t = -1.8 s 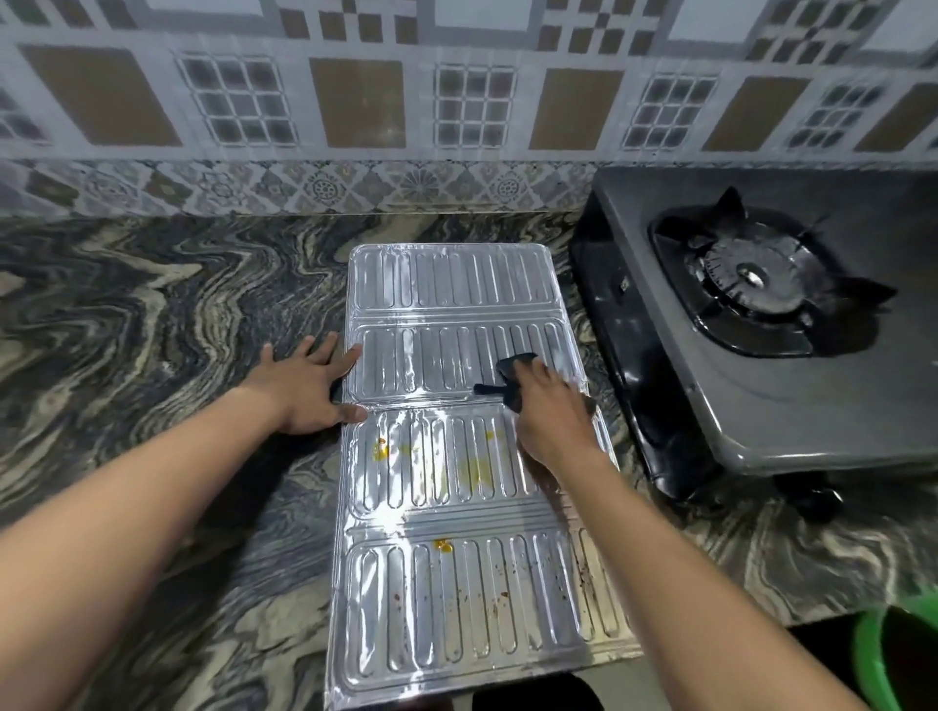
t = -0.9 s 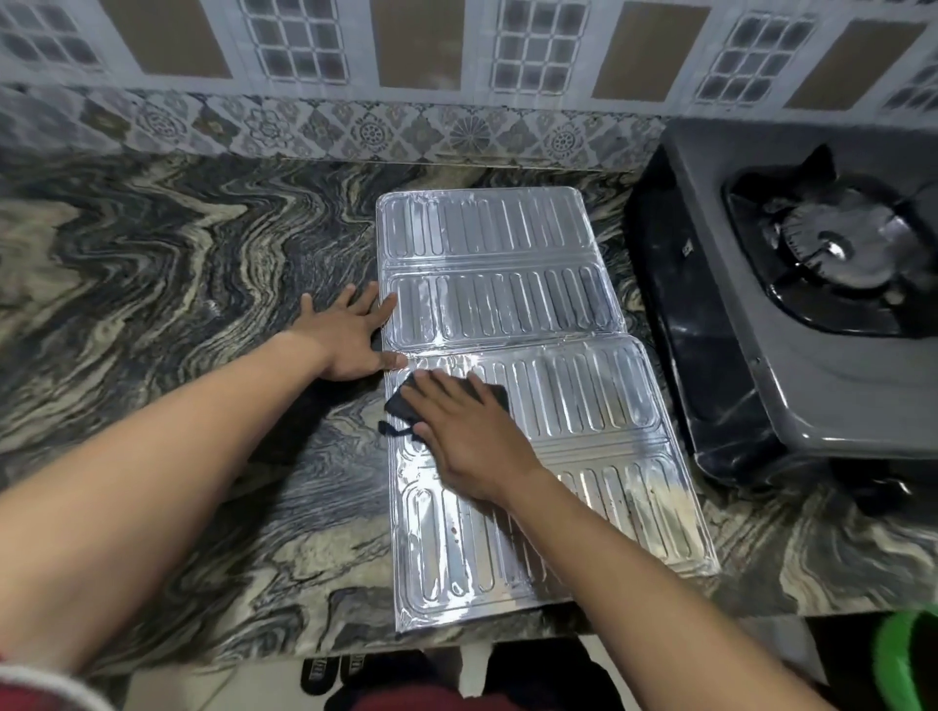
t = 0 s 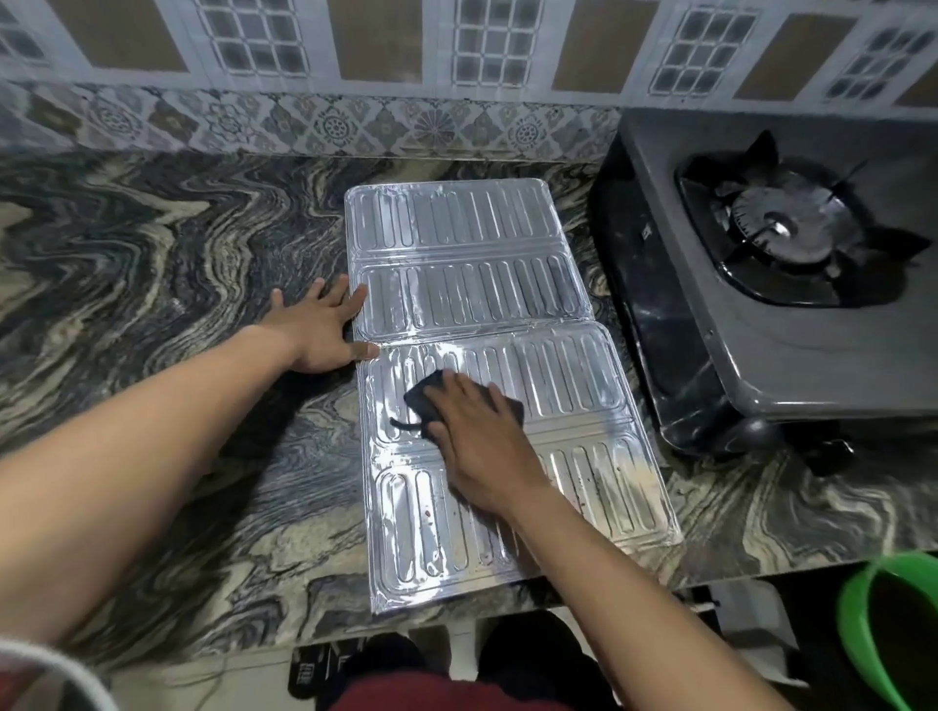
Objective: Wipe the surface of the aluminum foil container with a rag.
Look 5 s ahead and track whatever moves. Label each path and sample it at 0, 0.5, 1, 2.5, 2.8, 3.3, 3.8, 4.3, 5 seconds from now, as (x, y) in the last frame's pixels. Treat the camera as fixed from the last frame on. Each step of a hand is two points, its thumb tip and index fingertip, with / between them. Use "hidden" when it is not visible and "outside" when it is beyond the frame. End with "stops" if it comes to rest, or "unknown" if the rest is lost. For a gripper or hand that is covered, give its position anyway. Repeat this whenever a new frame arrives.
dark gray rag: (451, 406) (538, 393) (539, 392) (532, 504) (595, 475) (457, 491) (539, 504) (562, 493) (627, 505)
left hand: (380, 347)/(365, 282) (389, 383)/(383, 331) (412, 526)/(383, 408) (381, 585)/(378, 407) (399, 506)/(385, 398) (384, 481)/(386, 399) (384, 477)/(385, 395) (398, 460)/(410, 395) (674, 505)/(650, 487)
right hand: (442, 423)/(433, 392) (530, 409)/(535, 362) (530, 404)/(532, 361) (537, 535)/(531, 477) (594, 492)/(602, 442) (450, 517)/(441, 460) (546, 529)/(534, 477) (566, 511)/(567, 470) (641, 478)/(625, 477)

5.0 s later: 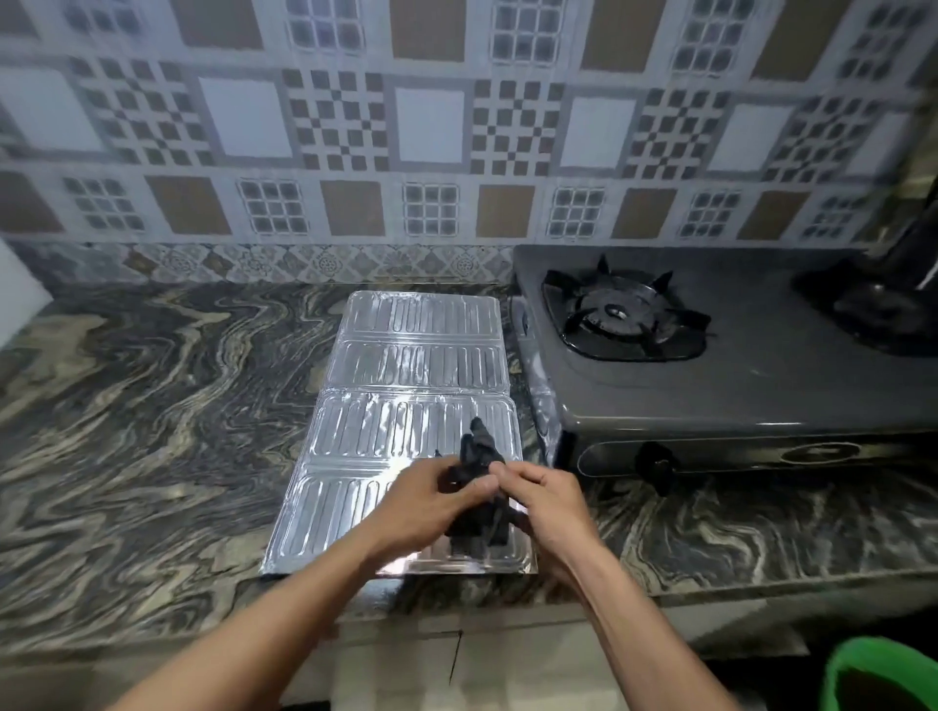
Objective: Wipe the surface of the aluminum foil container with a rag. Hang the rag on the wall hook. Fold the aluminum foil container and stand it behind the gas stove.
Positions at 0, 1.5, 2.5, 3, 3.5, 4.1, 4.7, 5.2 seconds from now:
dark gray rag: (478, 491) (564, 190) (445, 22) outside (423, 4) outside stops
ribbed aluminum foil splash guard: (415, 408) (415, 408) (415, 408) (415, 408) (415, 408) (415, 408) (423, 428) (437, 436)
left hand: (499, 480)/(498, 479) (547, 113)/(513, 112) outside outside outside (374, 168)/(351, 179) (365, 412)/(324, 427) (374, 434)/(309, 447)
right hand: (490, 471)/(482, 474) (546, 114)/(537, 112) outside outside outside (407, 122)/(396, 95) (377, 359)/(355, 342) (381, 398)/(321, 377)

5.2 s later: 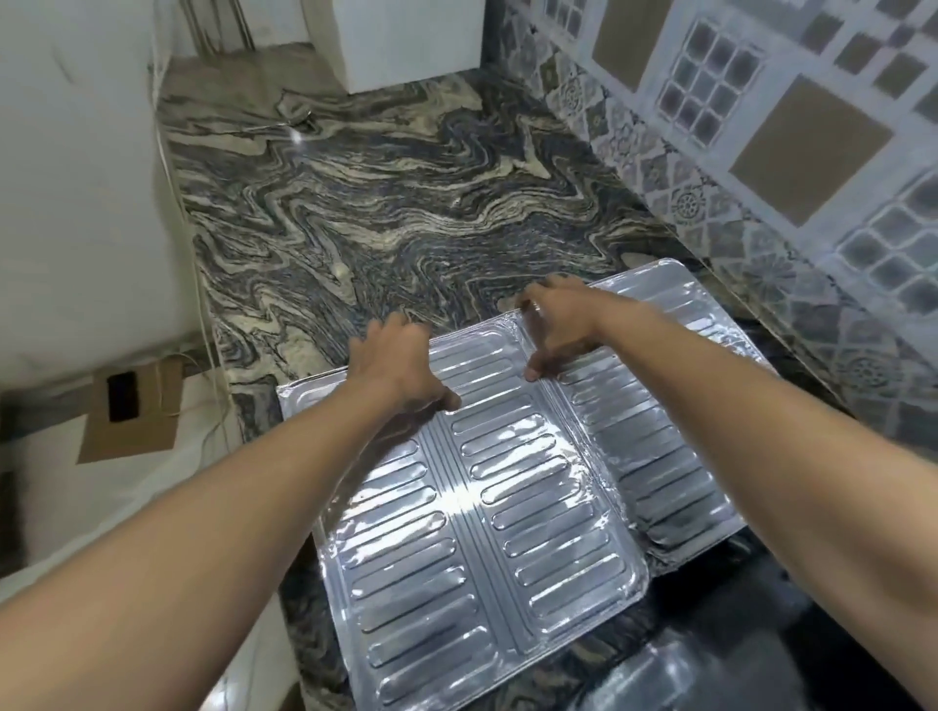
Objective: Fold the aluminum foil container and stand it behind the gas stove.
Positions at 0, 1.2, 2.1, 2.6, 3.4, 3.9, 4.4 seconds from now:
ribbed aluminum foil splash guard: (545, 476) (636, 322) (760, 249) (853, 278) outside outside outside
left hand: (469, 402)/(425, 343) (634, 28)/(365, 9) (684, 100)/(604, 16) (713, 139)/(748, 113) outside outside outside
right hand: (525, 383)/(520, 302) (830, 121)/(735, 64) outside outside outside outside outside

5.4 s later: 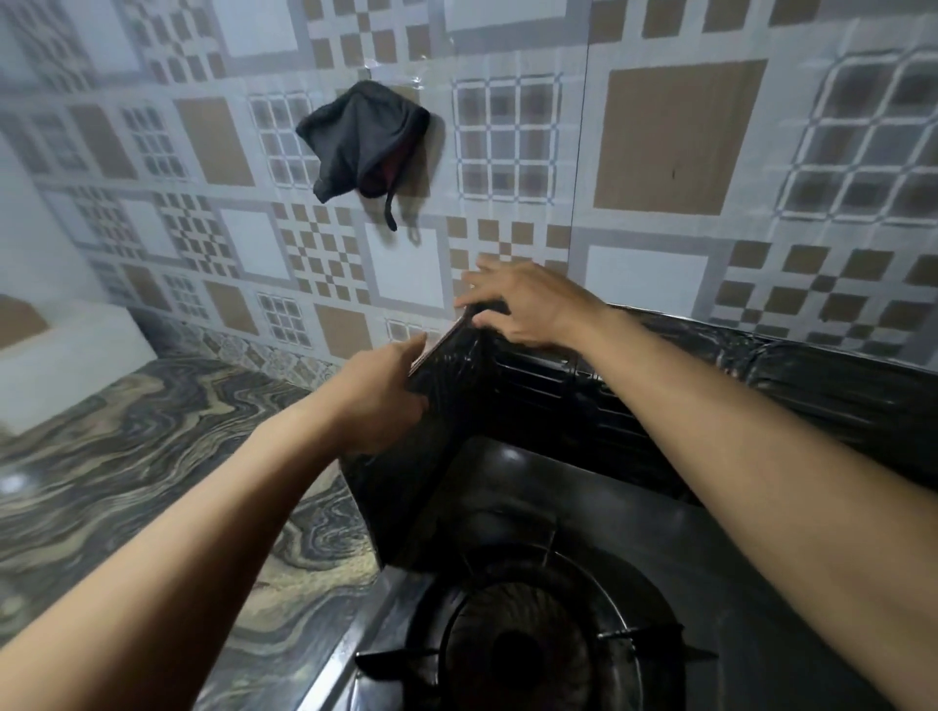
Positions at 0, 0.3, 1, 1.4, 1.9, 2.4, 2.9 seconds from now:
ribbed aluminum foil splash guard: (564, 388) (552, 393) (555, 391) (579, 393) (571, 393) (613, 409) (636, 400)
left hand: (417, 396)/(436, 339) (412, 386)/(423, 368) (421, 386)/(419, 377) (420, 385)/(429, 366) (420, 391)/(420, 365) (596, 397)/(594, 315) (619, 404)/(652, 339)
right hand: (475, 319)/(455, 298) (459, 306)/(454, 305) (458, 307)/(454, 287) (578, 362)/(538, 325) (581, 351)/(538, 323) (715, 397)/(673, 352) (757, 383)/(725, 332)

